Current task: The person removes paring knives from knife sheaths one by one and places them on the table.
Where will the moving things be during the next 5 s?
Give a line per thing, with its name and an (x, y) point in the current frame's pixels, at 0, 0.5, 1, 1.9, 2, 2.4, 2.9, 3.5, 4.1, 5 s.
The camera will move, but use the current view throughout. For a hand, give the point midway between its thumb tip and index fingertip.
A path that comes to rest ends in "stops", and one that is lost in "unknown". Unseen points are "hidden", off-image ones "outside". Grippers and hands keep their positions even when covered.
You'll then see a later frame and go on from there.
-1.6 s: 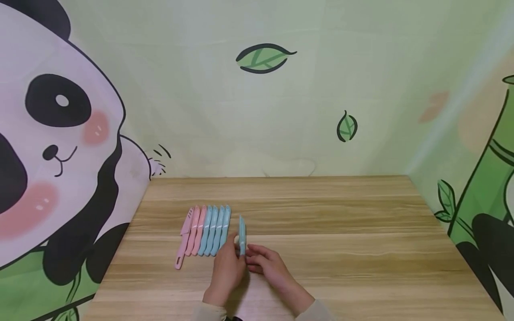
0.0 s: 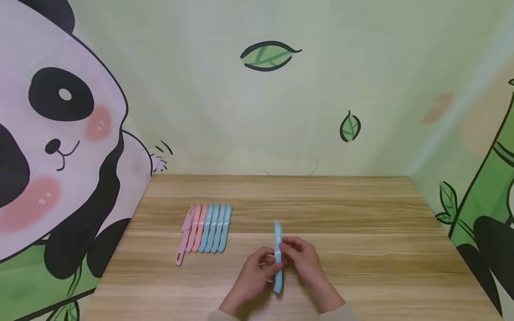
blue-handled paring knife: (279, 263) (283, 266) (284, 266) (283, 263) (283, 263) (282, 262) (282, 263) (282, 265) (285, 270) (289, 257)
blue knife sheath: (278, 236) (282, 238) (282, 238) (282, 236) (282, 235) (281, 232) (281, 228) (282, 221) (285, 217) (296, 221)
left hand: (277, 251) (282, 257) (283, 258) (281, 257) (281, 257) (281, 257) (280, 257) (281, 260) (282, 266) (285, 258)
right hand: (275, 237) (279, 236) (280, 235) (279, 232) (279, 232) (278, 229) (278, 225) (279, 219) (283, 214) (292, 217)

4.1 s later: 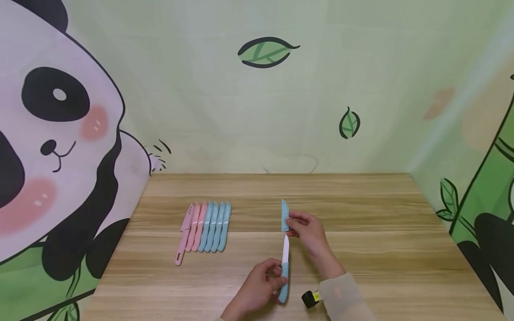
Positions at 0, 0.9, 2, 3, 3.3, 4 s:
blue-handled paring knife: (285, 269) (289, 256) (305, 221) (309, 209) stops
blue knife sheath: (285, 216) (296, 220) (317, 225) (316, 214) stops
left hand: (282, 264) (285, 257) (300, 226) (304, 220) (304, 216) (304, 212)
right hand: (282, 213) (291, 216) (312, 221) (312, 211) stops

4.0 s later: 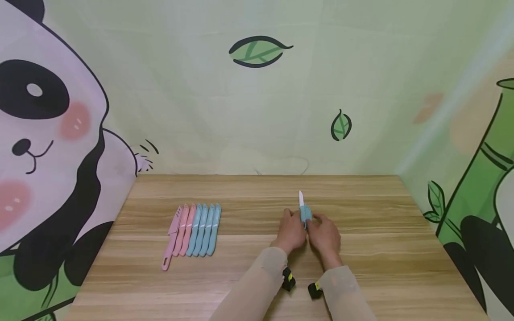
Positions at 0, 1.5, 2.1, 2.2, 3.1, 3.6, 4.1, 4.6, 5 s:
blue-handled paring knife: (214, 233) (214, 233) (214, 233) (214, 233) (220, 238) (223, 239) (229, 239) (241, 240) (247, 241)
blue knife sheath: (217, 215) (217, 215) (217, 215) (217, 215) (219, 219) (221, 220) (227, 219) (239, 219) (244, 219)
left hand: (296, 214) (264, 244) (219, 241) (217, 241) (219, 238) (221, 236) (226, 239) (241, 244) (248, 244)
right hand: (305, 212) (265, 243) (235, 245) (233, 245) (226, 246) (229, 248) (235, 244) (243, 241) (249, 240)

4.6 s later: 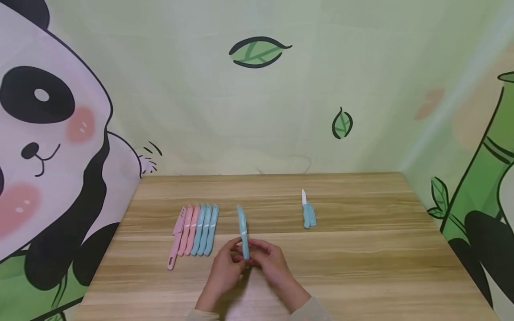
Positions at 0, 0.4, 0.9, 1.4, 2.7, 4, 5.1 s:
blue-handled paring knife: (244, 239) (251, 240) (262, 242) (271, 244) (276, 251) (276, 252) (282, 256)
blue knife sheath: (242, 218) (247, 218) (259, 219) (270, 221) (276, 226) (276, 226) (281, 214)
left hand: (244, 243) (251, 243) (261, 244) (268, 246) (273, 252) (273, 256) (278, 262)
right hand: (247, 240) (253, 239) (262, 235) (269, 236) (274, 229) (274, 228) (279, 215)

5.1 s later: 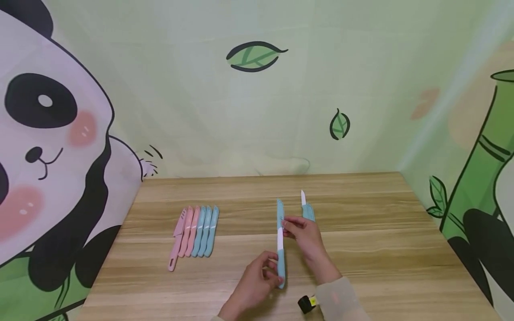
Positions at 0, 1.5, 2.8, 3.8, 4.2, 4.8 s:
blue-handled paring knife: (281, 256) (285, 256) (279, 224) (283, 214) stops
blue knife sheath: (280, 214) (289, 207) (294, 218) (288, 221) stops
left hand: (277, 262) (280, 260) (276, 227) (280, 218) (279, 215) (279, 213)
right hand: (278, 216) (285, 209) (291, 217) (286, 218) stops

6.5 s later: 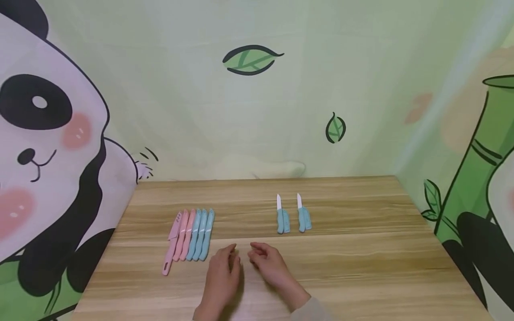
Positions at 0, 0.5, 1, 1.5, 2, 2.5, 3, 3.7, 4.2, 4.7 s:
blue-handled paring knife: (207, 237) (207, 237) (214, 242) (217, 245) (222, 245) (224, 243) (229, 242) (250, 238) (260, 237) (264, 238)
blue knife sheath: (210, 219) (210, 219) (212, 225) (213, 228) (220, 227) (222, 224) (224, 222) (246, 216) (257, 215) (262, 215)
left hand: (236, 243) (218, 245) (219, 245) (218, 243) (220, 241) (224, 244) (232, 244) (251, 241) (259, 241) (263, 242)
right hand: (248, 242) (243, 242) (233, 248) (226, 252) (229, 253) (232, 252) (238, 247) (251, 239) (260, 238) (263, 239)

